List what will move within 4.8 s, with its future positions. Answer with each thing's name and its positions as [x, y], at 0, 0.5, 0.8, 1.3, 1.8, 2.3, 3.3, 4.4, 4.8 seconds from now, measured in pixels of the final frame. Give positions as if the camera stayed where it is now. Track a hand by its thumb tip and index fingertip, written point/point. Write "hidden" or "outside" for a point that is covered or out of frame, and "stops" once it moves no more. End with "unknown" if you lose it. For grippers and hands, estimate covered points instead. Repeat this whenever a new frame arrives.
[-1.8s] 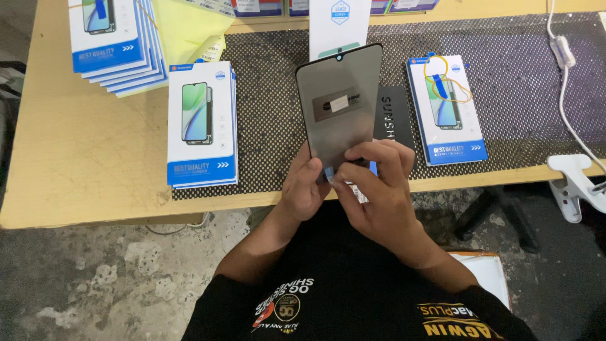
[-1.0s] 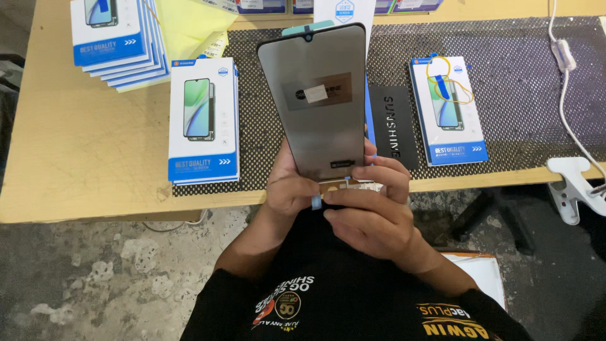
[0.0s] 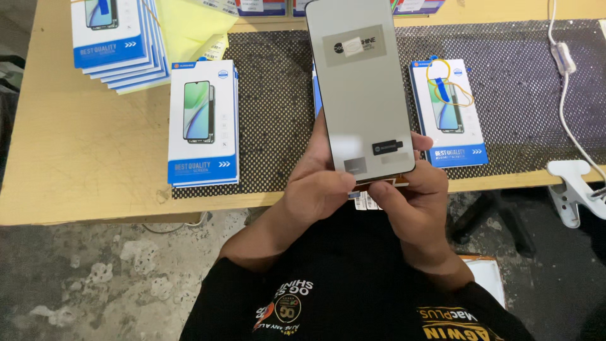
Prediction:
phone replacement screen: [362, 93] [366, 98] [362, 97] [359, 97] [356, 96] [344, 88] [347, 89] [351, 98] [351, 98]
left hand: [358, 189]/[373, 93] [361, 178]/[363, 91] [368, 188]/[364, 92] [361, 181]/[366, 97] [349, 173]/[364, 102] [343, 163]/[352, 96] [343, 164]/[354, 98] [331, 200]/[346, 109] [349, 175]/[356, 116]
right hand: [374, 183]/[373, 187] [375, 189]/[374, 189] [360, 190]/[368, 192] [366, 187]/[369, 196] [393, 181]/[389, 208] [373, 184]/[364, 196] [372, 199]/[364, 195] [378, 188]/[363, 173] [378, 190]/[366, 178]

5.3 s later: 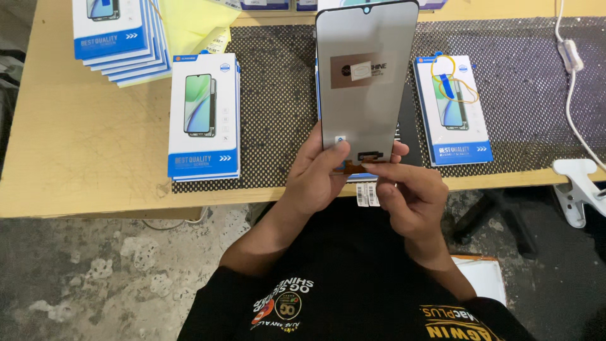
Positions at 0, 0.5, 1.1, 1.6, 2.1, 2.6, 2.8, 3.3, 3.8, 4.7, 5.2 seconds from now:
phone replacement screen: [365, 90] [358, 96] [355, 91] [347, 94] [364, 105] [347, 100] [348, 100] [357, 100] [371, 125] [332, 152] [334, 155]
left hand: [349, 143]/[368, 113] [360, 153]/[364, 111] [359, 156]/[351, 101] [357, 157]/[353, 108] [358, 170]/[359, 114] [361, 172]/[357, 118] [364, 170]/[355, 118] [369, 165]/[360, 108] [364, 188]/[362, 120] [332, 138]/[357, 140] [329, 136]/[351, 134]
right hand: [382, 183]/[370, 168] [378, 156]/[364, 133] [375, 156]/[361, 136] [371, 153]/[358, 127] [386, 147]/[390, 118] [363, 162]/[360, 141] [373, 159]/[365, 140] [374, 155]/[364, 133] [404, 140]/[392, 113] [433, 225]/[413, 217] [424, 217]/[400, 202]

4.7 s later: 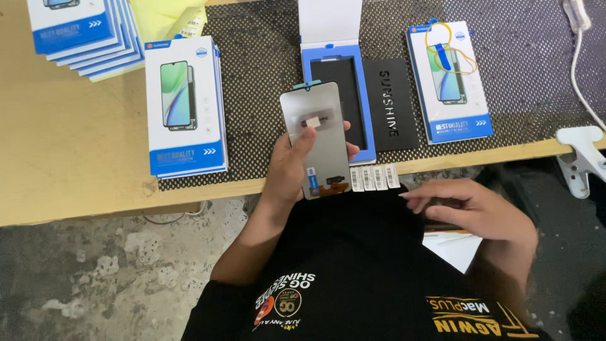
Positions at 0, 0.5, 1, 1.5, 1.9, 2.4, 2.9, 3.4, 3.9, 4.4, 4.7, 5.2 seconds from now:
phone replacement screen: [317, 141] [320, 144] [319, 145] [317, 143] [316, 141] [316, 143] [316, 146] [311, 145] [309, 136] [312, 136] [305, 134] [335, 107]
small barcode sticker: [392, 176] [392, 177] [413, 177] [319, 161] [321, 154] [322, 151] [318, 153] [310, 154] [310, 139] [314, 143] [309, 141] hidden
left hand: [315, 127]/[344, 126] [313, 124]/[338, 119] [310, 124]/[336, 118] [312, 124]/[334, 123] [314, 122]/[331, 131] [315, 123]/[331, 134] [313, 123]/[334, 140] [305, 124]/[326, 124] [274, 119]/[319, 106] [309, 163]/[324, 105] [305, 169]/[311, 108] [276, 115]/[313, 62]
right hand: [428, 210]/[408, 203] [418, 202]/[394, 187] [442, 205]/[414, 192] [319, 165]/[330, 160] [313, 153]/[320, 150] [312, 151]/[342, 147] [305, 151]/[346, 98] [332, 154]/[370, 92] [356, 222]/[355, 192] [354, 204]/[351, 184] [317, 194]/[316, 160] [343, 172]/[347, 138]

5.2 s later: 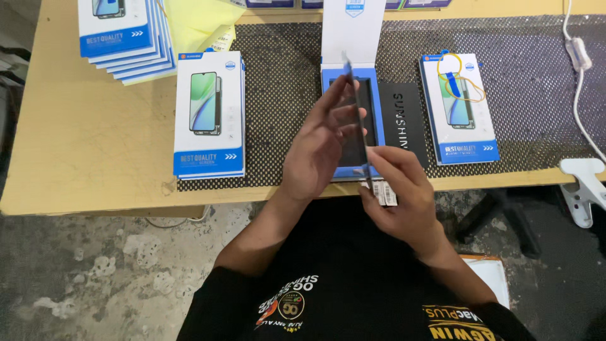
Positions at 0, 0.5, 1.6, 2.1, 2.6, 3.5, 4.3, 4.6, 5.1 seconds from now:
phone replacement screen: [359, 121] [367, 94] [358, 120] [357, 122] [356, 123] [358, 123] [357, 128] stops
white and blue screen box: [365, 104] [365, 104] [365, 104] [365, 104] [365, 104] [361, 114] [359, 117] [358, 120] [381, 123]
left hand: [306, 124]/[341, 79] [342, 120]/[338, 72] [333, 134]/[348, 109] [335, 140]/[345, 113] [336, 144]/[350, 121] [354, 160]/[355, 130] [345, 148]/[330, 105] [347, 147]/[337, 102] [352, 135]/[333, 75]
right hand: [361, 183]/[368, 151] [380, 152]/[404, 98] [370, 159]/[367, 131] [369, 160]/[365, 137] [368, 159]/[365, 139] [363, 78]/[372, 47] [392, 92]/[391, 62] [389, 125]/[396, 100] [403, 139]/[418, 101]

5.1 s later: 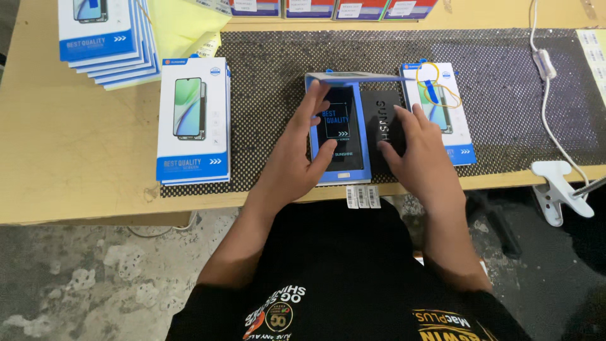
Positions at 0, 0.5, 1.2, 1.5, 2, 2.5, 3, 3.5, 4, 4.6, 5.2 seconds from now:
black Sunshine card: [384, 130] [383, 130] [385, 122] [387, 115] [381, 129] [350, 124] [341, 133] [337, 128] [336, 130] stops
left hand: [334, 139]/[314, 81] [347, 112]/[320, 43] [347, 112]/[317, 48] [345, 113]/[317, 51] [337, 107]/[310, 47] [331, 105]/[310, 47] [331, 106]/[310, 47] [328, 105]/[309, 48] [330, 104]/[310, 48] [329, 104]/[310, 50] [315, 130]/[305, 76]
right hand: [384, 144]/[397, 107] [374, 145]/[399, 100] [372, 149]/[410, 91] [381, 143]/[403, 99] [380, 140]/[395, 101] [347, 138]/[354, 119] [344, 141]/[344, 122] [328, 150]/[334, 104] [328, 151]/[329, 117] [327, 162]/[325, 117] [354, 152]/[368, 100]

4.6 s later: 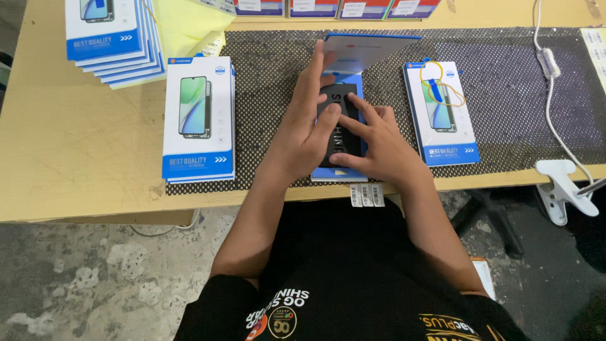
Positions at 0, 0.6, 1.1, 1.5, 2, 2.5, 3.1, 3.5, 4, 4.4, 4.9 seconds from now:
white and blue screen box: [342, 117] [342, 118] [343, 123] [341, 124] [341, 125] [366, 100] [457, 106] [468, 105] [448, 106] [443, 110] [443, 110]
left hand: [336, 101]/[317, 47] [323, 127]/[312, 73] [320, 173]/[321, 142] [323, 175]/[318, 146] [324, 176]/[320, 147] [353, 172]/[354, 154] [370, 171]/[378, 155] [370, 172]/[374, 159] [368, 174]/[372, 164] [329, 205]/[337, 193] [181, 172]/[172, 157]
right hand: [333, 160]/[331, 115] [359, 150]/[373, 99] [367, 178]/[371, 135] [365, 181]/[371, 135] [356, 185]/[367, 139] [393, 163]/[401, 130] [495, 153]/[503, 128] [501, 143]/[509, 119] [481, 140]/[485, 123] [486, 154]/[490, 140] [286, 207]/[272, 172]

